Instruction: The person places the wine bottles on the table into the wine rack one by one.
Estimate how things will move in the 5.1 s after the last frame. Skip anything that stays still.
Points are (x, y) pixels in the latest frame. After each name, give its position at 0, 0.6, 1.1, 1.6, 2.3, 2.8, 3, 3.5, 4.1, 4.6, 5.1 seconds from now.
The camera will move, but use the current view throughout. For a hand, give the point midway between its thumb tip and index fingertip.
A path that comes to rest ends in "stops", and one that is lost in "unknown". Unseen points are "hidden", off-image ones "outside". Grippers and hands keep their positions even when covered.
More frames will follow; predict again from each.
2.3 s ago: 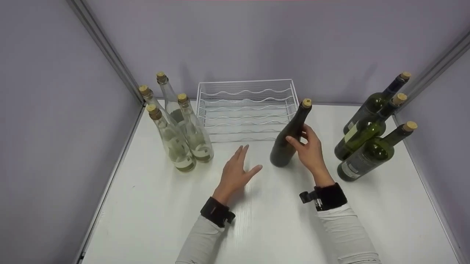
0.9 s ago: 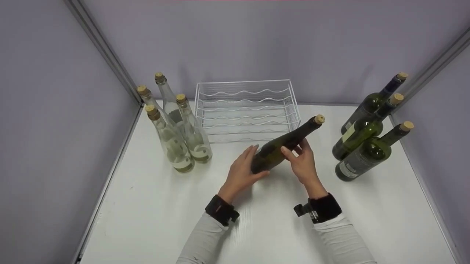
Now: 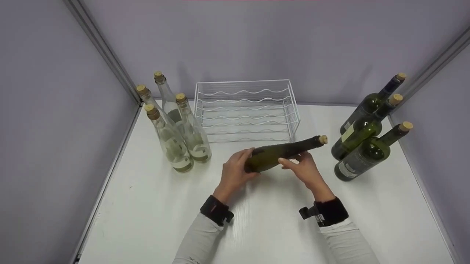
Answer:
dark green tapered wine bottle: (278, 154) (265, 164) (263, 167) (266, 165) (280, 160) (284, 154) (284, 149) (283, 142) (281, 135) (279, 131) (278, 127)
right hand: (281, 153) (286, 164) (280, 182) (282, 184) (293, 182) (294, 176) (294, 172) (290, 165) (285, 156) (283, 150) (282, 145)

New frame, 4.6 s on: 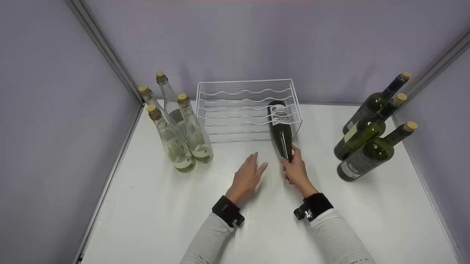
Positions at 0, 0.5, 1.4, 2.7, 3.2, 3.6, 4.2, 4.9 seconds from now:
right hand: (285, 150) (284, 145) (283, 142) (284, 143) (286, 145) (284, 147) (275, 149) (259, 155)

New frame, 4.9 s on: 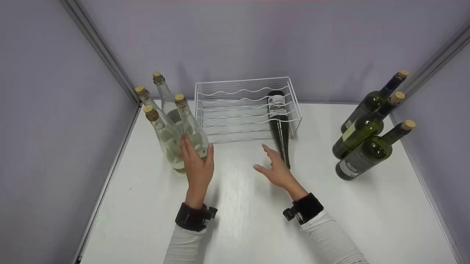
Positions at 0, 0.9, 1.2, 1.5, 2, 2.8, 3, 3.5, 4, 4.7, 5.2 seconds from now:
clear wine bottle: (192, 133) (195, 133) (201, 134) (209, 136) (224, 143) (233, 152) (234, 154) (237, 157) (236, 157) (245, 152) (252, 147)
left hand: (197, 138) (194, 125) (200, 126) (209, 128) (229, 135) (243, 150) (245, 153) (252, 160) (250, 158) (259, 168) (256, 165)
right hand: (258, 154) (248, 157) (250, 154) (254, 149) (265, 140) (270, 140) (267, 147) (259, 164) (260, 168) (270, 168) (275, 167)

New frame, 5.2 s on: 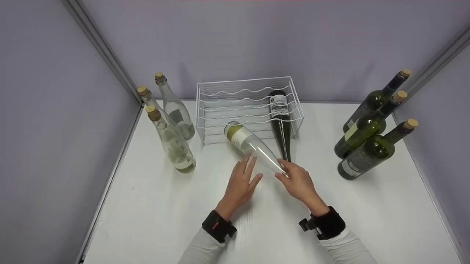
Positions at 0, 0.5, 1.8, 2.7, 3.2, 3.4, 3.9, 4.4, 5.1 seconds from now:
clear wine bottle: (253, 147) (256, 143) (262, 132) (261, 130) (260, 129) (259, 128) stops
left hand: (257, 165) (256, 165) (254, 162) (252, 157) (249, 157) unknown
right hand: (276, 167) (277, 165) (273, 156) (269, 151) (265, 151) (265, 150) (264, 148) (262, 147) (262, 151)

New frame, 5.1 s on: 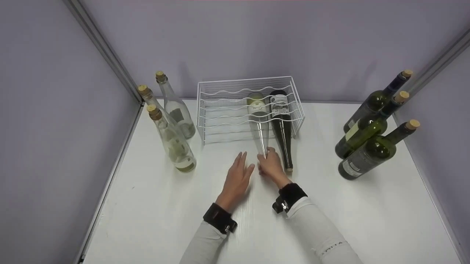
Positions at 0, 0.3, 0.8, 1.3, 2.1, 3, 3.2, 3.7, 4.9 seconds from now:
clear wine bottle: (173, 143) (173, 143) (173, 143) (173, 143) (173, 143) (173, 143) (173, 142) (173, 143) (210, 152)
right hand: (262, 151) (263, 153) (264, 155) (265, 153) (254, 154) (238, 158) (235, 158) (235, 158) (246, 152)

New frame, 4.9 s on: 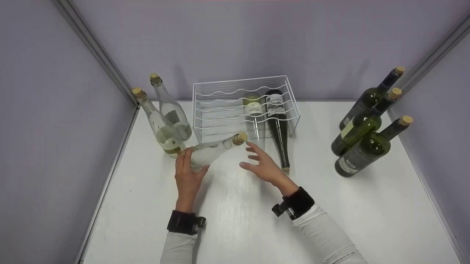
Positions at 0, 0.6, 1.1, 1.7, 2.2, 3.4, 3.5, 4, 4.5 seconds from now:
clear wine bottle: (206, 153) (215, 157) (218, 160) (219, 163) (223, 162) (236, 150) (237, 149) (237, 142) (237, 135)
left hand: (199, 157) (204, 159) (207, 160) (211, 161) (214, 163) (225, 166) stops
right hand: (242, 153) (250, 150) (251, 164) (251, 176) (251, 178) (257, 176) (256, 175) (252, 169) (249, 164)

